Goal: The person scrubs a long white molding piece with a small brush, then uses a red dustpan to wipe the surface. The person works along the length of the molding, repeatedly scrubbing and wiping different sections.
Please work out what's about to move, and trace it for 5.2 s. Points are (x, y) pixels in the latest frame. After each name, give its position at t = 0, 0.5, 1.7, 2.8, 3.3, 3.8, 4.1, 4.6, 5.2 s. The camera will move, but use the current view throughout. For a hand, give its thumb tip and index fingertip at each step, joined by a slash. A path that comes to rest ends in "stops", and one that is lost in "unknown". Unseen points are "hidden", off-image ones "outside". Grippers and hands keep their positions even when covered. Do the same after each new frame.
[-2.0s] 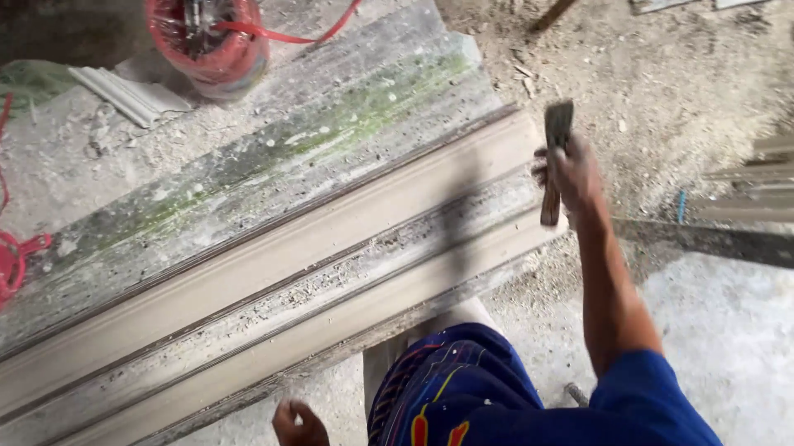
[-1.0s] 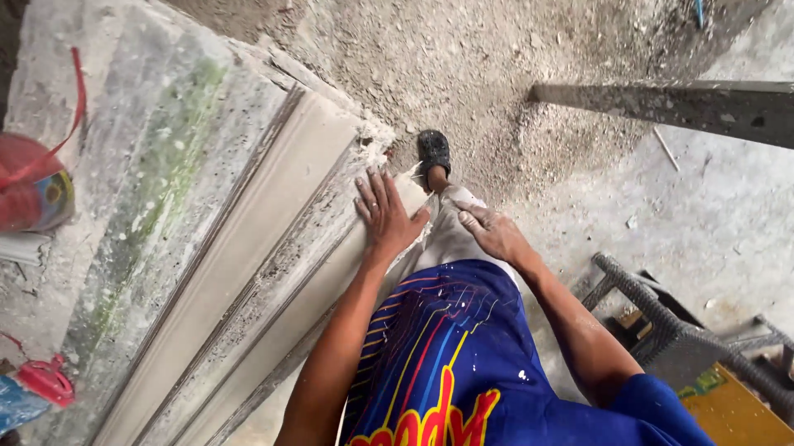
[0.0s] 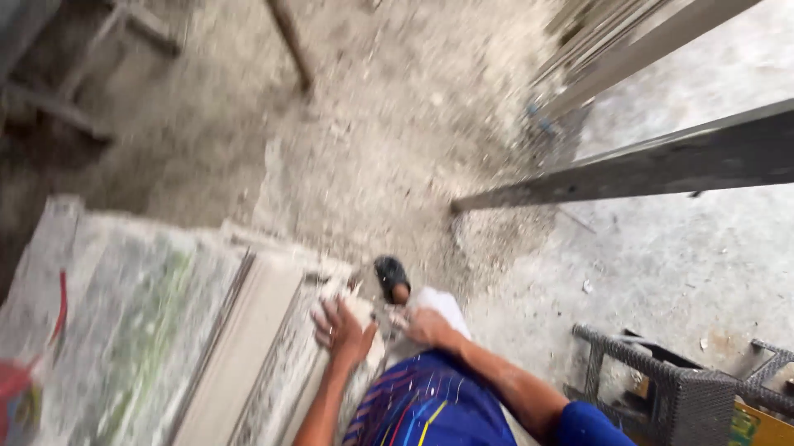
metal scraper with a worn red handle: (404, 318) (375, 304) (381, 306) (317, 274) (315, 275) (299, 264) (294, 260) (323, 268) (306, 267)
left hand: (377, 324)/(336, 299) (379, 316)/(334, 291) (351, 306)/(342, 290) (301, 296)/(245, 277) (300, 299)/(247, 277) stops
right hand: (395, 325)/(396, 316) (372, 306)/(368, 297) (379, 303)/(386, 309) (310, 273)/(317, 274) (305, 274)/(314, 281) (284, 269)/(302, 272) (286, 275)/(299, 267) (307, 267)/(320, 271) (302, 266)/(309, 272)

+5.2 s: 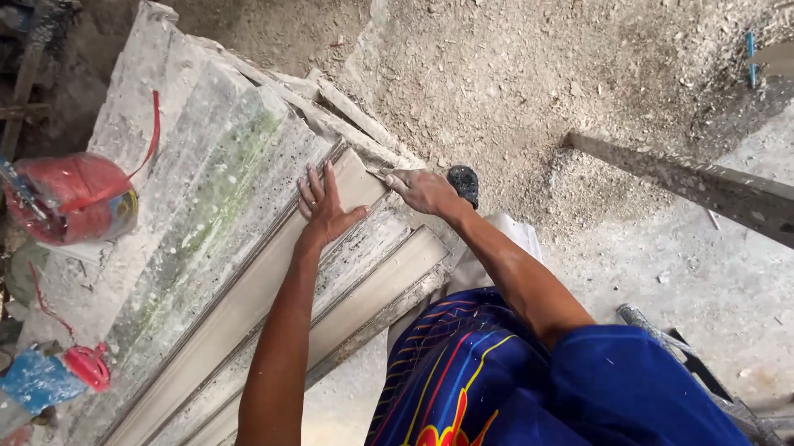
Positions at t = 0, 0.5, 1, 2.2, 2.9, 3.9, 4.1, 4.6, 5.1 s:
metal scraper with a worn red handle: (392, 180) (426, 199) (512, 195) (381, 397) (244, 422) (329, 349) (364, 324) (472, 241) (390, 242)
left hand: (371, 211)/(329, 165) (370, 212)/(327, 168) (364, 211)/(324, 183) outside outside/(457, 442) (484, 413)/(489, 409) (498, 412)/(503, 407) (441, 405)/(441, 401) (455, 413)/(456, 411)
right hand: (390, 181)/(393, 183) (400, 200)/(405, 201) (493, 179)/(496, 170) (373, 407)/(368, 384) (244, 436)/(250, 420) (331, 360)/(333, 340) (371, 333)/(370, 317) (485, 249)/(483, 240) (386, 255)/(394, 239)

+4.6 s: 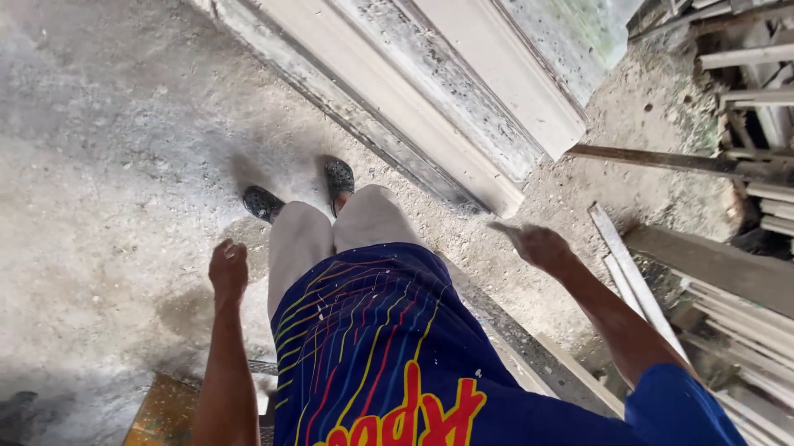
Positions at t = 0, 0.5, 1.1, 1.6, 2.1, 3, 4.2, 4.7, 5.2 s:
metal scraper with a worn red handle: (515, 234) (502, 164) (492, 163) (396, 81) outside outside outside outside outside
left hand: (243, 245)/(230, 241) (237, 264)/(221, 263) (224, 265)/(206, 262) (209, 166)/(202, 157) outside outside outside unknown
right hand: (517, 246)/(515, 242) (490, 162)/(495, 166) (478, 159)/(481, 138) (379, 65)/(379, 75) outside outside outside outside outside

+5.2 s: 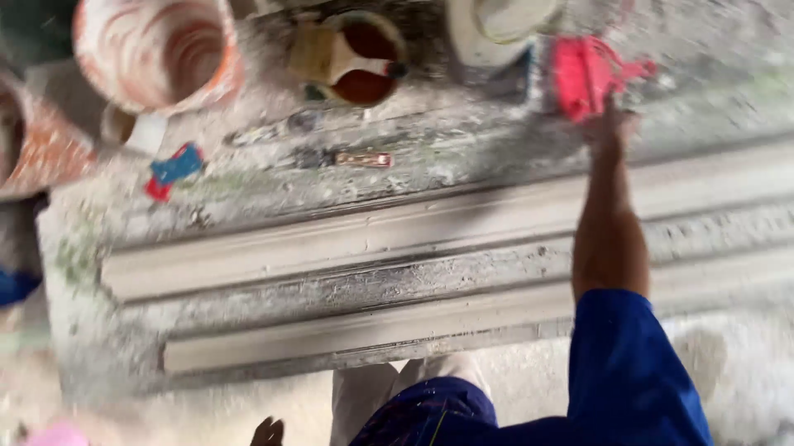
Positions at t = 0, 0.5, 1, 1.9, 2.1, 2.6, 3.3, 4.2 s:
red plastic dustpan brush: (589, 76) (608, 164) (342, 267) (45, 394) (102, 237) (88, 266) (72, 297) (70, 354)
left hand: (266, 423)/(270, 412) (316, 432)/(306, 424) (243, 444)/(238, 435) (47, 387)/(94, 371) (70, 372)/(102, 362) (25, 304)/(55, 292) (99, 293)/(108, 281) (63, 344)/(89, 341)
right hand: (610, 81)/(600, 111) (602, 174)/(604, 137) (353, 272)/(363, 284) (66, 401)/(60, 387) (109, 261)/(97, 250) (88, 249)/(80, 245) (65, 312)/(62, 289) (87, 367)/(61, 349)

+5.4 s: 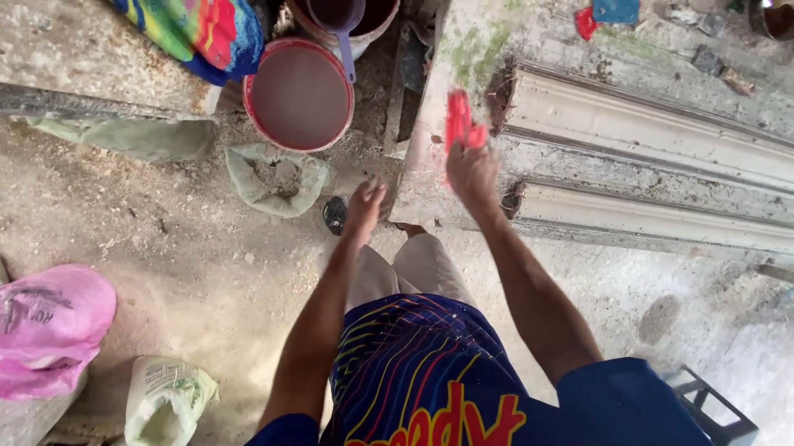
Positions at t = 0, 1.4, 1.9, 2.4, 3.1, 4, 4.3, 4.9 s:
metal scraper with a worn red handle: (723, 72) (723, 72) (723, 72) (723, 72) (677, 50) (698, 60) stops
red plastic dustpan brush: (462, 125) (531, 107) (736, 140) (714, 119) (674, 99) outside (697, 142) outside
left hand: (383, 183)/(375, 181) (495, 184)/(480, 167) (533, 175)/(533, 160) (614, 185)/(619, 171) (667, 60)/(681, 45) (627, 171)/(626, 160) (598, 195)/(594, 186) (592, 207)/(569, 196)
right hand: (449, 149)/(456, 160) (561, 117)/(553, 121) (698, 137)/(694, 136) (721, 115)/(723, 117) (680, 106)/(691, 100) outside (723, 159)/(704, 152) outside

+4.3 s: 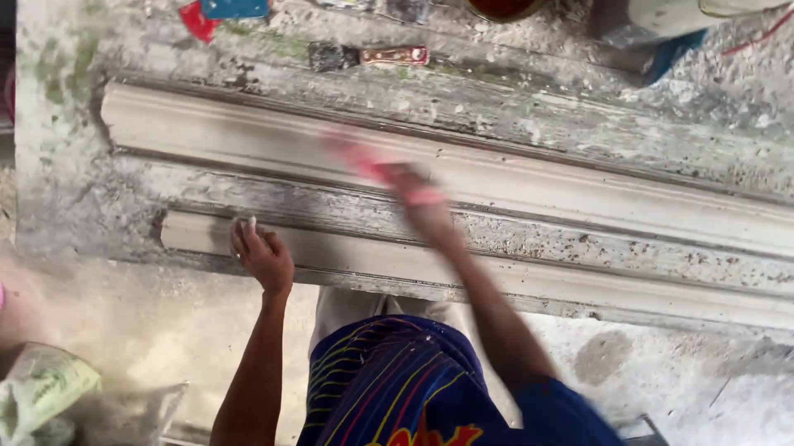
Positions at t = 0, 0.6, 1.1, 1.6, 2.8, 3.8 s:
red plastic dustpan brush: (376, 166) (592, 208) (285, 179) (345, 236) (650, 277) (401, 285)
left hand: (263, 228)/(251, 217) (274, 240)/(244, 226) (279, 250)/(260, 229) (221, 267)/(213, 250) (286, 269)/(260, 261) (350, 248)/(322, 235)
right hand: (412, 188)/(397, 179) (580, 211)/(585, 219) (314, 198)/(292, 177) (382, 253)/(380, 254) (660, 267)/(653, 276) (437, 309)/(441, 289)

